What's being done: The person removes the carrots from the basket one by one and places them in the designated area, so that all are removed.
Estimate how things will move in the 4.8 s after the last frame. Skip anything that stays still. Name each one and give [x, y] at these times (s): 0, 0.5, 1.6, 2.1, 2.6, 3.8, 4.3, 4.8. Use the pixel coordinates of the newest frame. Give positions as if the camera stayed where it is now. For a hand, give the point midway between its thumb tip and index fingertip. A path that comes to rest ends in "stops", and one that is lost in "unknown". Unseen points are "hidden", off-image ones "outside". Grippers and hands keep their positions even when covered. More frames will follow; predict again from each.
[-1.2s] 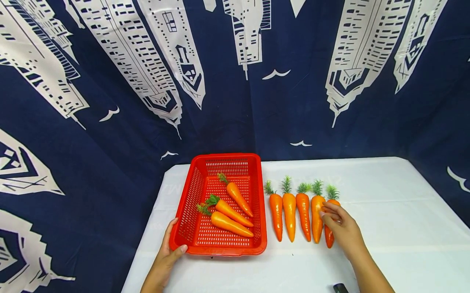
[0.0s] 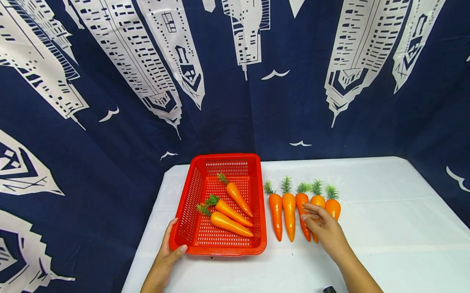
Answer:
right hand: [308, 208] [300, 212] [285, 219] [278, 220] [272, 222] [260, 219] [251, 220] [245, 218]

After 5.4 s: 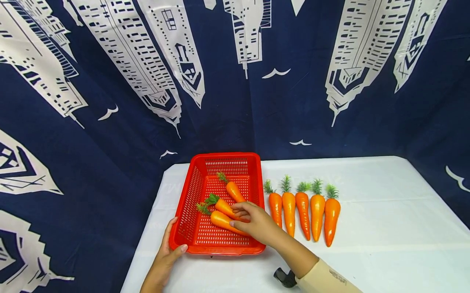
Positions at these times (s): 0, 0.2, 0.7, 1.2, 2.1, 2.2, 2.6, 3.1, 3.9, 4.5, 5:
yellow-orange toy carrot: [228, 223] [228, 223] [228, 223] [228, 223] [225, 222] [225, 222] [222, 226] [217, 240] stops
right hand: [234, 215] [231, 214] [226, 216] [224, 218] [223, 221] [223, 221] [223, 225] [222, 234] [225, 241] [222, 241] [220, 240]

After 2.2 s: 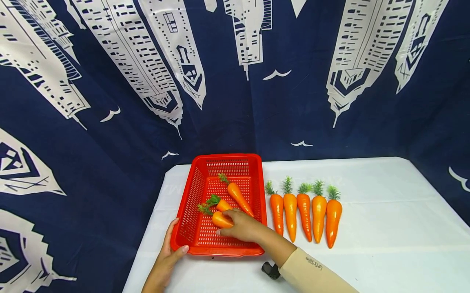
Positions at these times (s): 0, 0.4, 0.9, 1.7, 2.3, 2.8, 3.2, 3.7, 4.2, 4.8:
yellow-orange toy carrot: [226, 223] [223, 227] [218, 241] [218, 241] [216, 239] [215, 238] [214, 238] [212, 236] [214, 227] [217, 217]
right hand: [224, 222] [224, 226] [224, 235] [226, 242] [223, 242] [221, 241] [219, 240] [218, 237] [219, 228] [223, 219]

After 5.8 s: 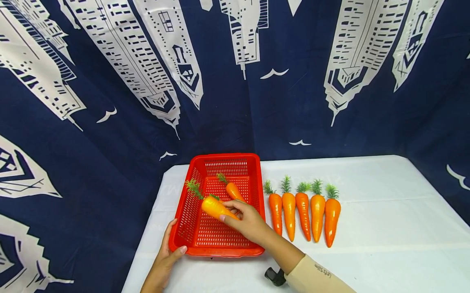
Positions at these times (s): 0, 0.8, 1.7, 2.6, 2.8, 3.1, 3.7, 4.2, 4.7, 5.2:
yellow-orange toy carrot: [219, 211] [226, 203] [241, 191] [258, 192] [259, 193] [264, 194] [273, 195] [281, 195] [294, 196] [302, 198]
right hand: [224, 211] [232, 203] [247, 191] [263, 193] [266, 194] [269, 194] [279, 195] [287, 195] [299, 196] [306, 197]

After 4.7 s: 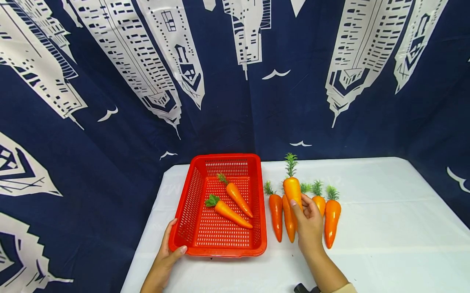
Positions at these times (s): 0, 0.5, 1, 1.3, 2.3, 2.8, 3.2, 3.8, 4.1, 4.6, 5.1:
yellow-orange toy carrot: [295, 197] [302, 199] [313, 201] [321, 203] [339, 213] [344, 216] [343, 217] [344, 221] stops
right hand: [300, 197] [307, 198] [318, 200] [326, 201] [346, 210] [352, 212] [352, 214] stops

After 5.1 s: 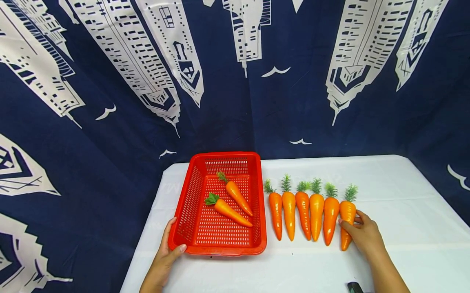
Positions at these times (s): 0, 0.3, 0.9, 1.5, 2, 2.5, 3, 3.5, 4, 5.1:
right hand: [355, 213] [359, 213] [361, 212] [350, 212] [339, 210] [323, 209] [311, 207] [300, 205] [289, 206] [262, 207]

